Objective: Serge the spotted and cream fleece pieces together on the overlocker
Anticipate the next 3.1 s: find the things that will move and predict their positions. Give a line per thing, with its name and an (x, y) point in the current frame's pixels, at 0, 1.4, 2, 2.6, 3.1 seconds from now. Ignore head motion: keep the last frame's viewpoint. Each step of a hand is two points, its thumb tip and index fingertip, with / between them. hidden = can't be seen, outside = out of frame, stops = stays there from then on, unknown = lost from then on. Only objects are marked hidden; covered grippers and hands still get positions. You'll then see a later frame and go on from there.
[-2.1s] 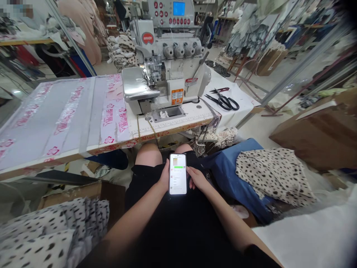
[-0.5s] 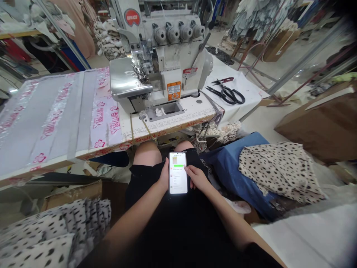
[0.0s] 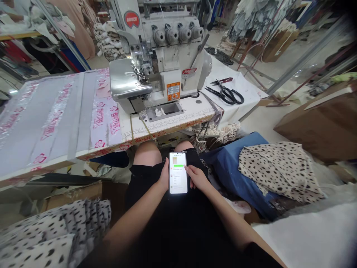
right hand: (185, 167)/(186, 174) (182, 170)/(185, 174) (181, 175)/(183, 173) (179, 189)/(181, 173) (179, 182)/(181, 169)

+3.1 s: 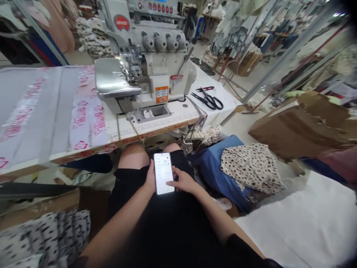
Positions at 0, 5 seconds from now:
cream fleece piece: (298, 227) (224, 194)
left hand: (153, 160)/(170, 164) (183, 152)/(191, 156)
right hand: (166, 183)/(167, 170) (150, 208)/(146, 204)

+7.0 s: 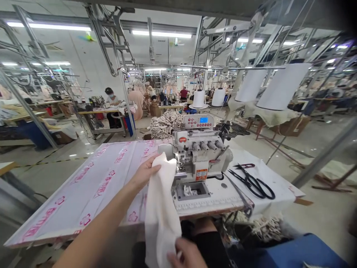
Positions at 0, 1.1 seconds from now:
cream fleece piece: (162, 212) (174, 203)
left hand: (161, 166)/(161, 155) (172, 181)/(173, 171)
right hand: (172, 238)/(171, 230) (175, 217)/(171, 212)

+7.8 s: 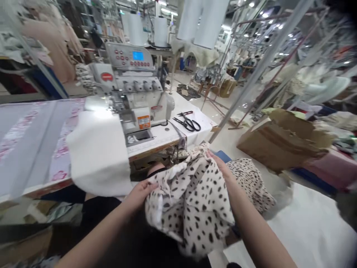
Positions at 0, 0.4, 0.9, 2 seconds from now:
black-spotted fleece piece: (192, 201) (160, 208) (157, 232) (157, 197)
left hand: (159, 184)/(163, 182) (147, 188)/(151, 185) (141, 224)/(153, 185) (134, 205)/(140, 202)

